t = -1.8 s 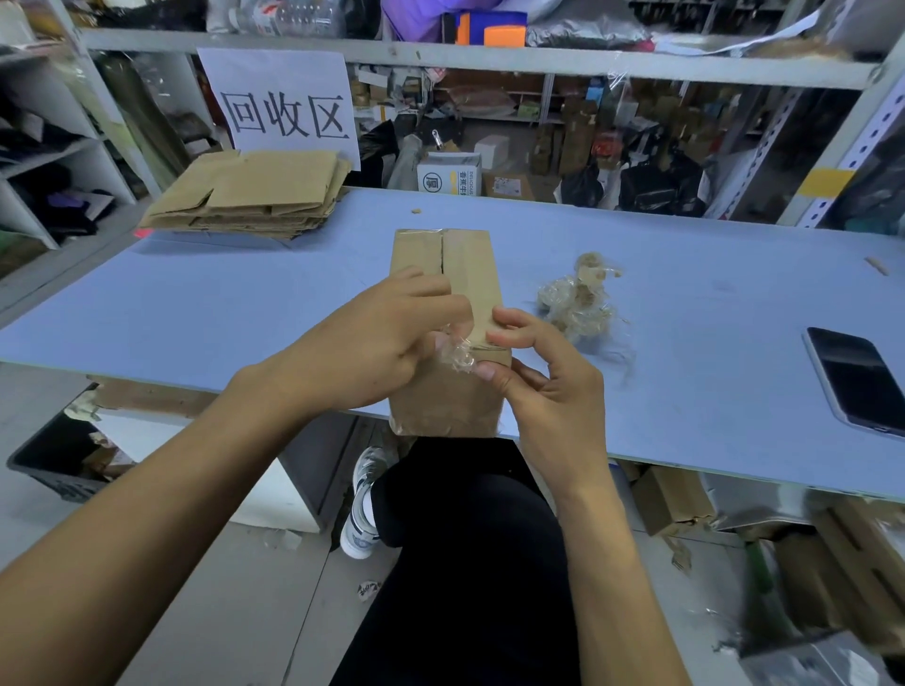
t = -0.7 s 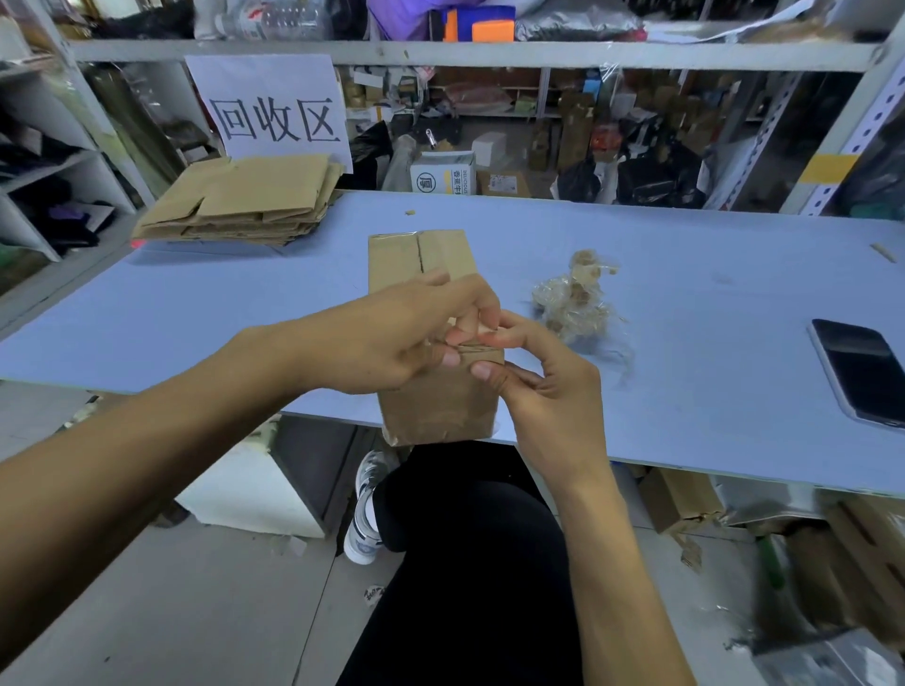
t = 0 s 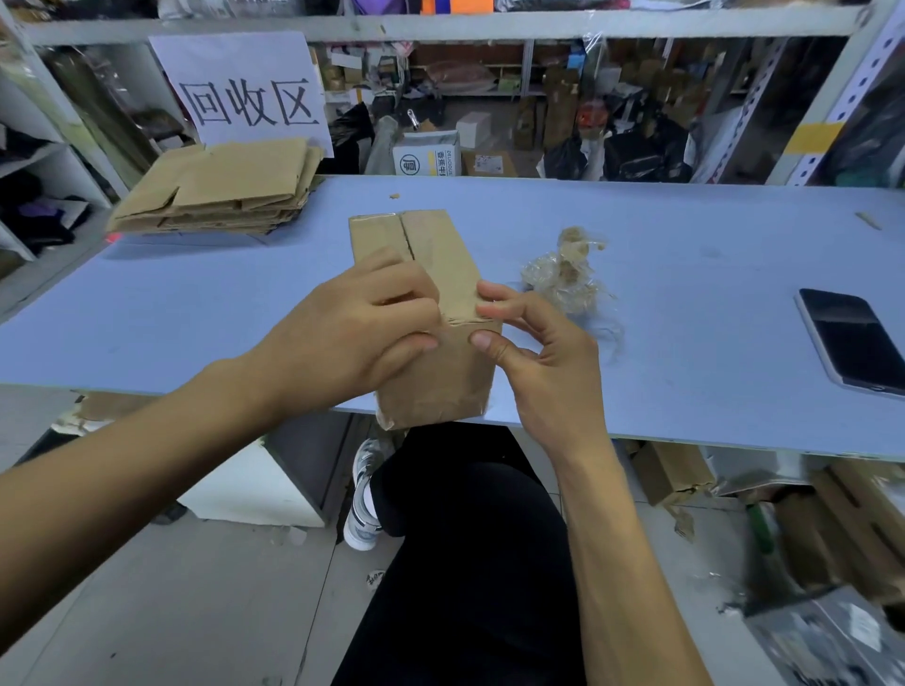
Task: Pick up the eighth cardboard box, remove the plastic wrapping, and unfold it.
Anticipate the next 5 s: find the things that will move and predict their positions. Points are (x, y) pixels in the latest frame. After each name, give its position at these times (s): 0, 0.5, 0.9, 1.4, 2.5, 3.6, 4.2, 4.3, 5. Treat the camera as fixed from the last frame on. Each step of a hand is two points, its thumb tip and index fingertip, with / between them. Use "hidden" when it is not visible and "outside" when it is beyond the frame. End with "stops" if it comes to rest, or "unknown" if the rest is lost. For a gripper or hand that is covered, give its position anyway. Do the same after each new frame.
brown cardboard box: (428, 320) (419, 318) (419, 318) (413, 314) (413, 315) (409, 315) (420, 299) (422, 298) (424, 289)
long strip of clear tape: (444, 320) (446, 320) (434, 326) (433, 309) (400, 308) (403, 303) (389, 289) (385, 283) (414, 270)
left hand: (432, 323)/(425, 323) (426, 336)/(420, 337) (455, 356)/(448, 334) (398, 298)/(395, 324) (429, 352)/(376, 314) (389, 306)/(371, 323) (367, 272)/(370, 296) (362, 270)/(371, 291) (469, 301)/(431, 316)
right hand: (477, 338)/(480, 316) (473, 338)/(472, 324) (469, 336)/(470, 319) (464, 330)/(461, 316) (462, 328)/(458, 320) (457, 327)/(452, 321) (386, 354)/(467, 290) (397, 342)/(475, 283) (454, 286)/(457, 285)

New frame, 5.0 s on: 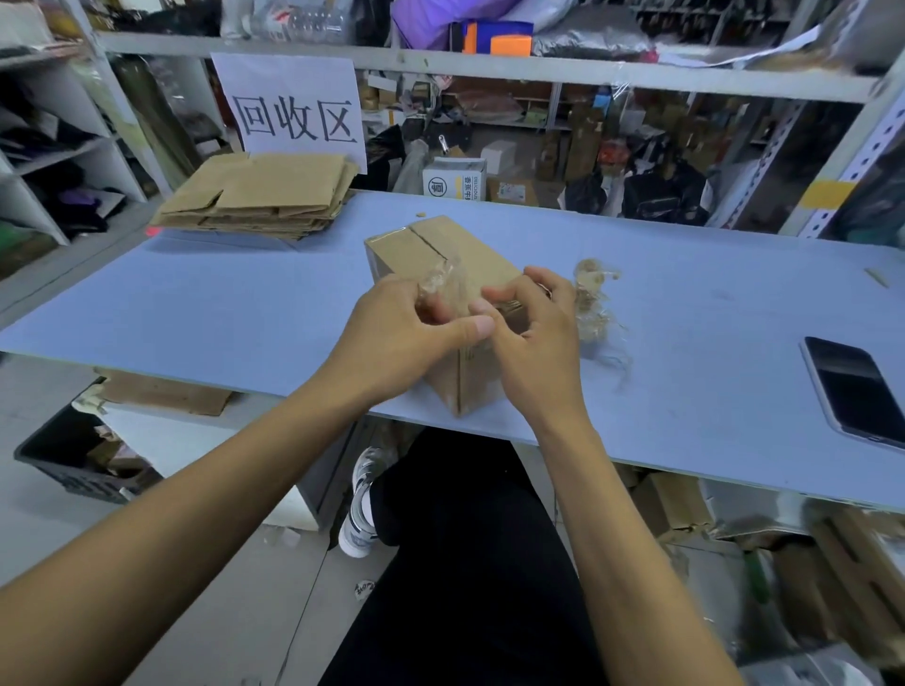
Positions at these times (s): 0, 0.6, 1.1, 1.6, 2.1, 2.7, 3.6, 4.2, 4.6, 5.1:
brown cardboard box: (450, 304) (451, 312) (436, 318) (440, 325) (452, 333) (463, 342) stops
long strip of clear tape: (443, 286) (432, 283) (452, 242) (432, 253) (415, 262) (390, 282) (363, 306) (350, 324) (340, 329) (339, 315)
left hand: (491, 319)/(454, 329) (439, 324)/(424, 325) (411, 242)/(430, 238) (420, 226)/(427, 211) (405, 252)/(389, 260) (383, 253)/(384, 249) (396, 342)/(381, 332) (388, 334)/(394, 334) (336, 323)/(332, 339) (319, 241)/(330, 240)
right hand: (477, 303)/(480, 303) (493, 300)/(490, 289) (436, 332)/(465, 303) (461, 337)/(498, 286) (422, 345)/(471, 276) (403, 340)/(462, 278) (423, 361)/(450, 289) (418, 359)/(445, 285) (424, 359)/(449, 286) (423, 370)/(446, 290)

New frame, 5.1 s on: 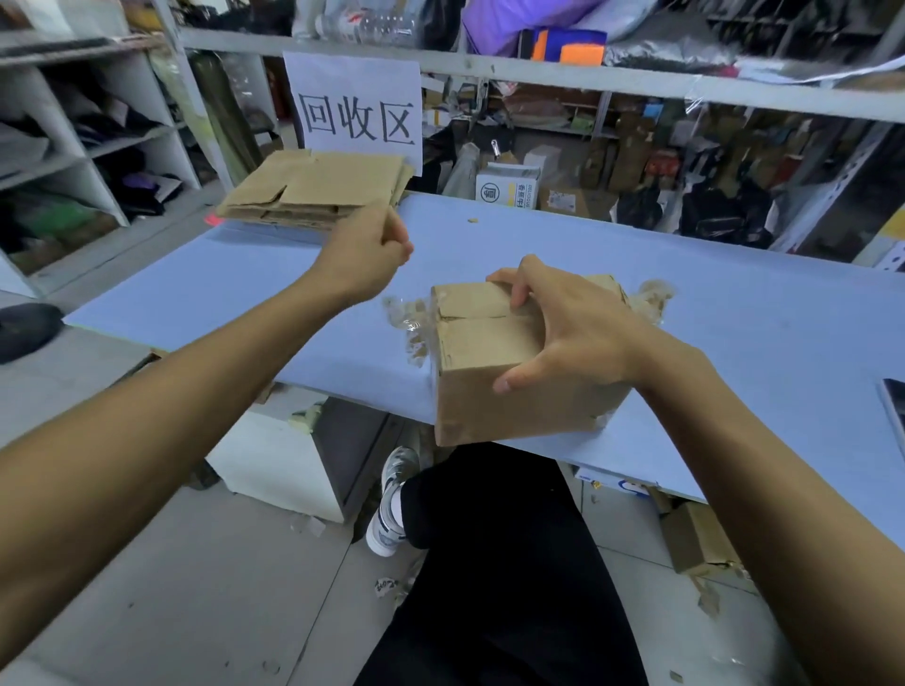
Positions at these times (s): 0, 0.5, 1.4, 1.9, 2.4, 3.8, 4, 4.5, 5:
brown cardboard box: (520, 361) (518, 356) (536, 363) (536, 363) (517, 351) (462, 304) (450, 300) (454, 328) (455, 357)
crumpled wad of used tape: (651, 301) (651, 301) (651, 301) (651, 301) (651, 301) (651, 301) (685, 316) (693, 325) (693, 325)
long strip of clear tape: (410, 324) (413, 321) (689, 252) (718, 248) hidden hidden hidden hidden hidden
short piece of clear tape: hidden hidden hidden hidden hidden (586, 285) (568, 283) (522, 254) (525, 262)
left hand: (389, 246)/(401, 246) (411, 313)/(415, 298) (700, 252)/(697, 230) (699, 230)/(707, 222) (623, 307)/(605, 265) (431, 227)/(419, 211) (415, 231)/(413, 218) (451, 280)/(437, 213) (539, 318)/(501, 270)
right hand: (490, 386)/(518, 306) (488, 376)/(515, 300) (678, 254)/(711, 242) (709, 264)/(726, 234) (635, 358)/(634, 323) (533, 310)/(569, 228) (618, 253)/(580, 257) (509, 312)/(507, 250) (537, 292)/(538, 285)

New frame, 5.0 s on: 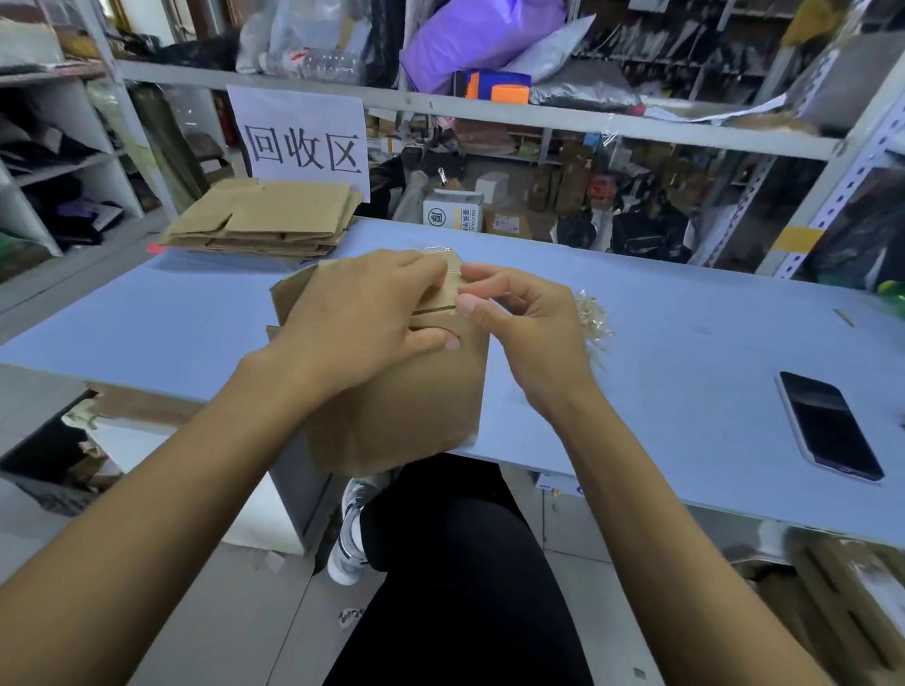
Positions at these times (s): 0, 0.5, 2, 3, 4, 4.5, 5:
brown cardboard box: (393, 371) (385, 364) (388, 361) (387, 359) (390, 352) stops
short piece of clear tape: (450, 280) (441, 283) (486, 288) (477, 265) (478, 250) (458, 246) (470, 255)
left hand: (464, 330)/(429, 288) (446, 333)/(417, 296) (455, 344)/(440, 287) (437, 339)/(444, 273) (440, 343)/(436, 279) (439, 344)/(438, 281) (446, 337)/(439, 290)
right hand: (463, 306)/(463, 300) (452, 289)/(455, 300) (487, 279)/(468, 279) (436, 277)/(445, 259) (460, 225)/(474, 262) (471, 243)/(487, 251) (446, 213)/(451, 255)

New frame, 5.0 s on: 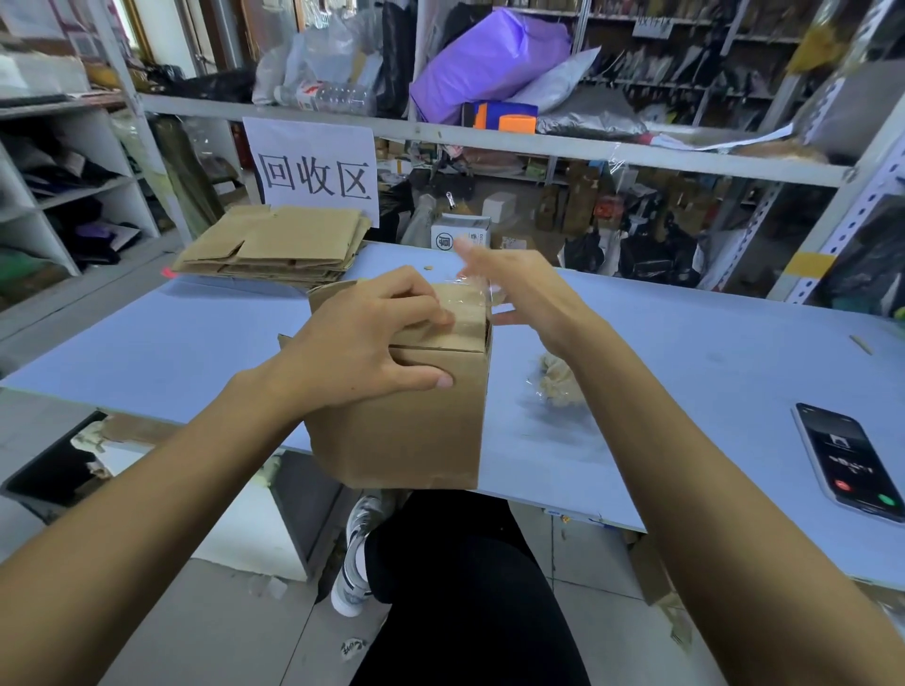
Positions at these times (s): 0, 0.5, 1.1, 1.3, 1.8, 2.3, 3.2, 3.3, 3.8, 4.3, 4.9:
brown cardboard box: (400, 385) (400, 391) (412, 359) (352, 324) (376, 333) (376, 339) (410, 332) (402, 340) (403, 361) (399, 348) (397, 345)
short piece of clear tape: (478, 290) (466, 303) (457, 303) (521, 269) (474, 281) (462, 292) (524, 323) (515, 328) (507, 355) (514, 344) (515, 343)
left hand: (454, 376)/(447, 326) (428, 409)/(445, 269) (430, 404)/(433, 263) (384, 383)/(367, 249) (400, 386)/(381, 253) (409, 391)/(391, 281) (373, 373)/(335, 290) (379, 360)/(334, 270) (444, 347)/(433, 288) (474, 342)/(462, 309) (475, 337)/(463, 302)
right hand: (454, 249)/(459, 289) (469, 281)/(468, 284) (465, 260)/(475, 282) (529, 220)/(537, 232) (431, 274)/(434, 245) (432, 305)/(424, 293) (481, 332)/(492, 279) (469, 335)/(483, 284) (478, 348)/(483, 306) (492, 344)/(487, 335) (491, 341)/(488, 337)

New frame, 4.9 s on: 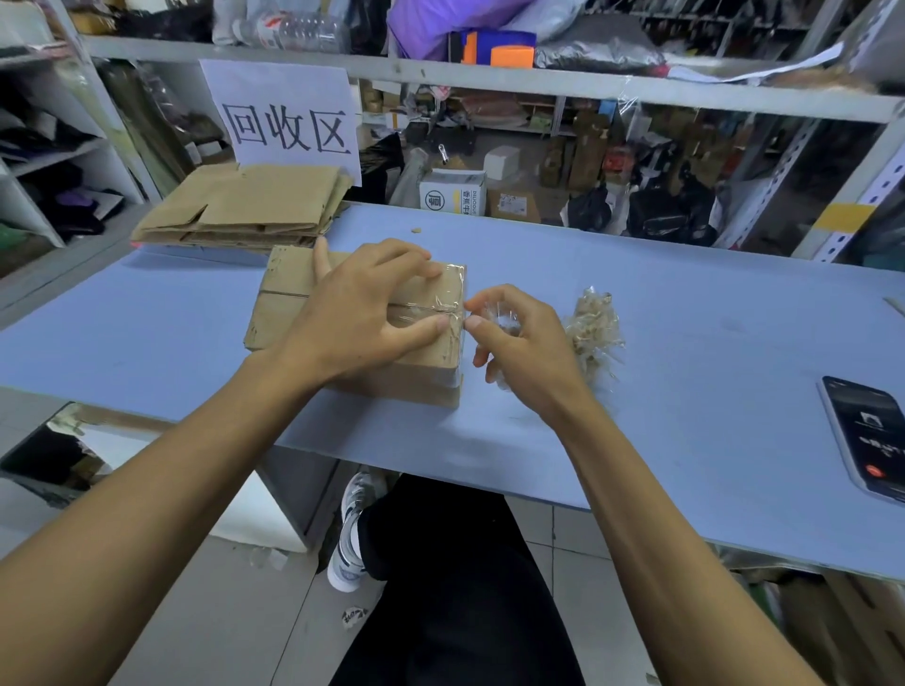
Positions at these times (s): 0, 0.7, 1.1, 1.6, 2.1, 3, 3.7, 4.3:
brown cardboard box: (361, 325) (353, 336) (353, 380) (376, 354) (377, 351) (348, 372) stops
short piece of clear tape: (502, 320) (492, 314) (468, 365) (458, 366) (455, 366) (441, 357) (409, 380) (434, 359)
left hand: (450, 315)/(440, 272) (431, 367)/(417, 288) (397, 434)/(376, 354) (408, 377)/(408, 370) (404, 359)/(401, 369) (379, 449)/(376, 448) (390, 455)/(382, 454) (408, 466)/(375, 457)
right hand: (474, 318)/(470, 313) (439, 318)/(431, 295) (423, 380)/(422, 348) (421, 390)/(428, 347) (424, 391)/(430, 350) (408, 371)/(417, 342) (356, 422)/(419, 371) (385, 393)/(418, 361)

